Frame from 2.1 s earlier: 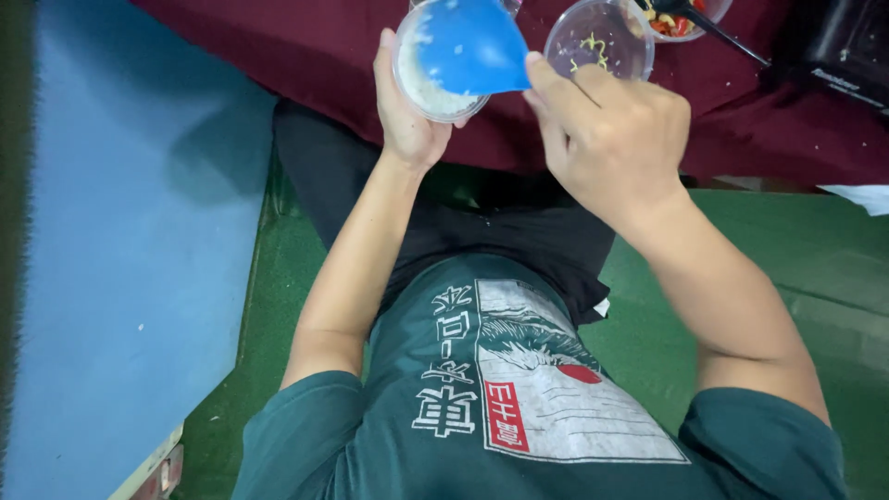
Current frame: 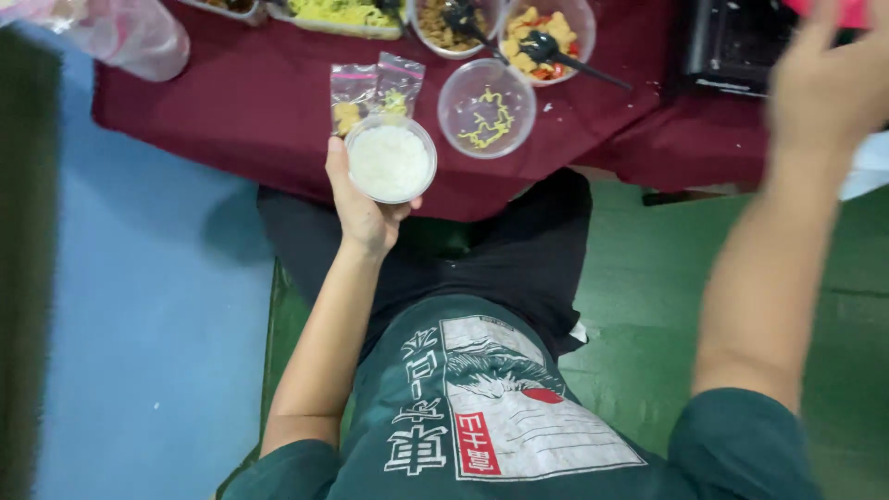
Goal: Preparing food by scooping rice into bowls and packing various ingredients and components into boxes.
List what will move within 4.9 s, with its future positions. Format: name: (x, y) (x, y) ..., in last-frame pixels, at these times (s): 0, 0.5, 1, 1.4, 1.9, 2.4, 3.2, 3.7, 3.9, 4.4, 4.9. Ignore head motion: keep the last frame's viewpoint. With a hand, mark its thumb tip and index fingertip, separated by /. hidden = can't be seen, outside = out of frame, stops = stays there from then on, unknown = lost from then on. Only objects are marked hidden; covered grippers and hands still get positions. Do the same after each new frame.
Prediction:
small clear plastic cup: (390, 160) (437, 189) (422, 181) (427, 137) (371, 66) outside outside outside outside outside outside
portion of white rice: (389, 162) (438, 190) (428, 184) (439, 146) (392, 83) outside outside outside outside outside outside
small zip bag of omelette pieces: (351, 100) (351, 100) (351, 100) (305, 111) (240, 127) (165, 145) outside stops
small zip bag of yellow noodles: (397, 87) (397, 87) (397, 87) (408, 93) (427, 107) (175, 136) outside stops
left hand: (334, 143)/(398, 135) (392, 166)/(436, 181) (361, 138)/(393, 121) (402, 91)/(370, 53) (399, 88)/(404, 84) (115, 120)/(111, 120) outside outside outside outside outside
right hand: outside (446, 240)/(481, 154) (402, 227)/(451, 129) (412, 189)/(467, 84) (377, 137)/(397, 2) (26, 105)/outside outside outside outside outside outside

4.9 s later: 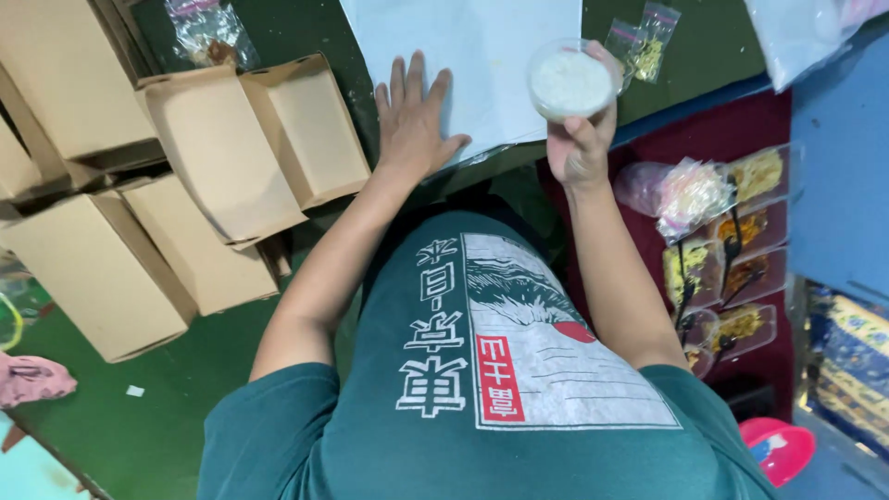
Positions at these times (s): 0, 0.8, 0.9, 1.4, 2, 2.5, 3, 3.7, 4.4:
small clear plastic cup: (572, 82) (472, 60) (482, 58) outside outside stops
portion of white rice: (571, 83) (471, 61) (481, 63) stops
left hand: (465, 139)/(444, 71) (459, 149)/(444, 108) (459, 149)/(445, 108) (451, 165)/(446, 139) (443, 155)/(442, 152) (455, 132)/(451, 131) (438, 72)/(434, 77) (429, 57)/(425, 69) outside
right hand: (568, 122)/(592, 56) (468, 93)/(469, 21) (480, 87)/(495, 14) (598, 21)/outside (567, 68)/(616, 13) (502, 141)/(501, 119) (531, 55)/(528, 48) (478, 101)/(465, 63) (496, 89)/(471, 63)

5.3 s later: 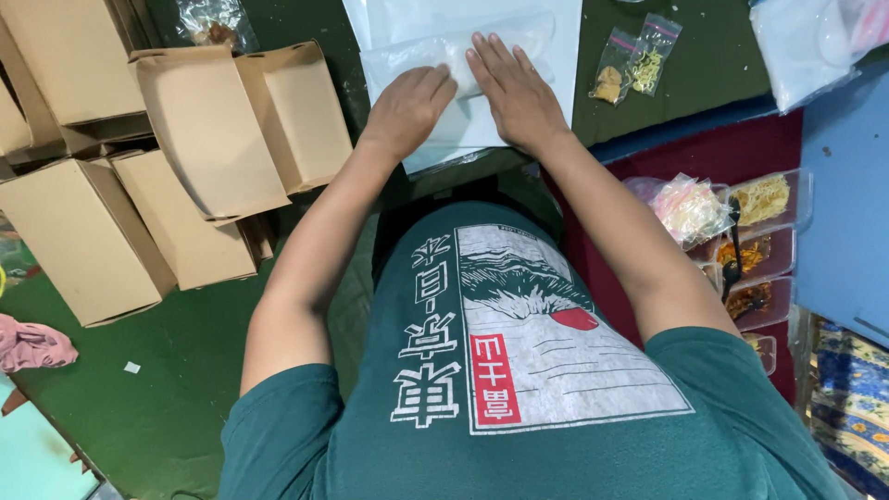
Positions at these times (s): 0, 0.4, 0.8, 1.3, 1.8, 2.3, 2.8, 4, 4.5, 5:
white wrapping paper sheet: (460, 58) (464, 60) (458, 62) (454, 64) (460, 63) (484, 44) (492, 52) (503, 60) (494, 51) (477, 56)
left hand: (443, 86)/(450, 81) (459, 86)/(455, 72) (439, 70)/(430, 50) (429, 65)/(398, 52) (415, 77)/(398, 47) (464, 49)/(447, 24) (459, 32)/(448, 22) (488, 71)/(488, 26) (484, 69)/(487, 35) (490, 79)/(470, 51)
right hand: (495, 88)/(467, 52) (496, 85)/(471, 64) (484, 98)/(462, 71) (482, 98)/(459, 71) (482, 98)/(459, 72) (487, 99)/(464, 73) (494, 94)/(499, 73) (532, 17)/(533, 15) (507, 17)/(513, 28) (490, 13)/(486, 19)

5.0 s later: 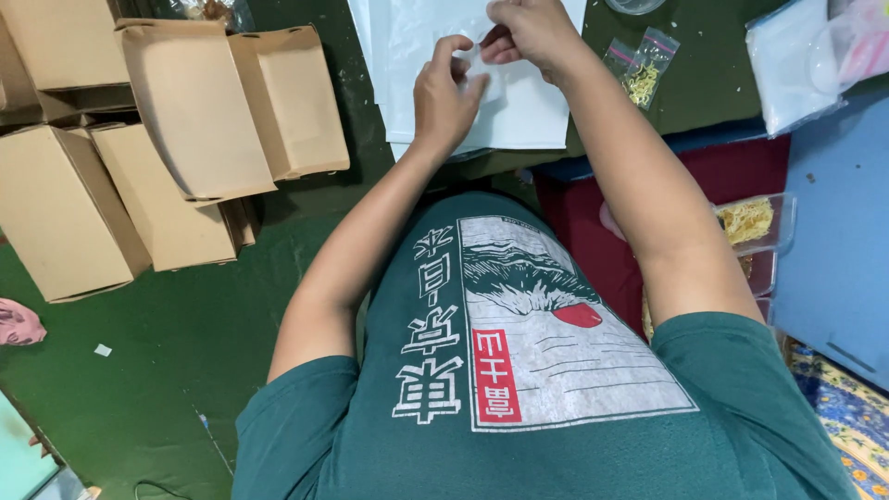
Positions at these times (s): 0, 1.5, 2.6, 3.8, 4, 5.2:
portion of white rice: (470, 61) (470, 61) (469, 66) (467, 67) (471, 68) (454, 135)
white wrapping paper sheet: (475, 56) (471, 59) (470, 65) (467, 69) (470, 68) (449, 134)
left hand: (486, 79)/(469, 49) (459, 24)/(460, 33) (448, 92)/(461, 50) (464, 103)/(455, 64) (459, 99)/(457, 61) (443, 137)/(430, 120)
right hand: (491, 13)/(487, 19) (485, 95)/(474, 72) (498, 84)/(475, 48) (477, 90)/(493, 43) (483, 80)/(505, 40) (456, 119)/(446, 118)

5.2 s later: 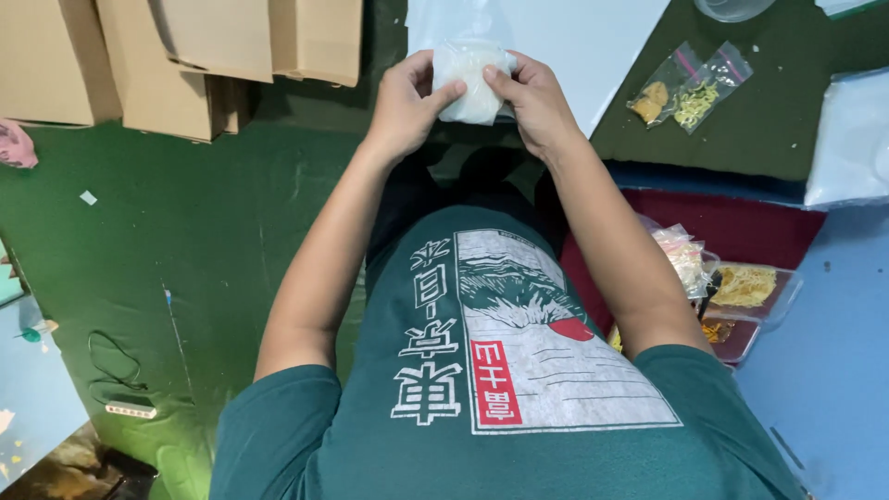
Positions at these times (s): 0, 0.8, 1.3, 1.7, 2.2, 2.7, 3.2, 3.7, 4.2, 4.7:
portion of white rice: (471, 81) outside outside outside stops
white wrapping paper sheet: (471, 81) outside outside outside stops
small zip bag of omelette pieces: (663, 87) (663, 87) (663, 87) (663, 87) (663, 87) (671, 89) (676, 95) (619, 98) (542, 99) (536, 97)
small zip bag of yellow noodles: (710, 89) (710, 89) (710, 89) (710, 89) (699, 102) (699, 97) (677, 104) (620, 96) (551, 102) (546, 101)
left hand: (464, 83)/(458, 60) outside outside (351, 16)/outside (389, 74)/(366, 62) (640, 92)/(645, 70) (645, 80)/(653, 89) (583, 65)/(586, 56) unknown
right hand: (484, 68)/(475, 64) (359, 101)/(341, 62) (339, 84)/(339, 58) (374, 100)/(371, 49) (687, 104)/(727, 87) (716, 91)/(718, 90) (694, 105)/(697, 105) (635, 83)/(648, 85) (551, 95)/(568, 90) (549, 95)/(562, 91)

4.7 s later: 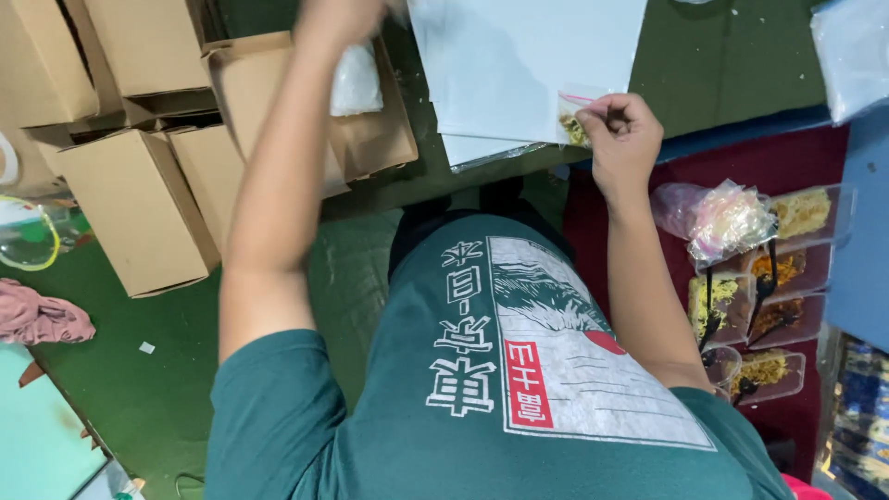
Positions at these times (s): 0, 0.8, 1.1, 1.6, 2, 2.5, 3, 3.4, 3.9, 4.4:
small zip bag of omelette pieces: (572, 119) (595, 92) (591, 90) (586, 87) (560, 85) (503, 104) (406, 137) (368, 146) (366, 143) (349, 139)
small zip bag of yellow noodles: (575, 119) (597, 90) (592, 90) (589, 87) (561, 83) (505, 103) (408, 133) (372, 144) (367, 141) (353, 135)
small zip bag of orange food: hidden (480, 79) (480, 79) (477, 87) (370, 122) (355, 160) hidden hidden hidden hidden
small zip bag of brown food: hidden (511, 102) (511, 102) (507, 96) (394, 117) (372, 151) hidden hidden hidden hidden
small zip bag of red chili sauce: hidden (540, 97) (540, 97) (540, 97) (540, 97) (540, 97) (540, 97) (540, 97) (546, 95) (468, 136)
right hand: (581, 113)/(593, 107) (603, 75)/(611, 72) (597, 75)/(607, 64) (591, 74)/(611, 37) (565, 69)/(580, 33) (507, 91)/(513, 58) (406, 123)/(406, 91) (404, 117)/(399, 89) (542, 96)/(576, 54) (458, 130)/(471, 121)

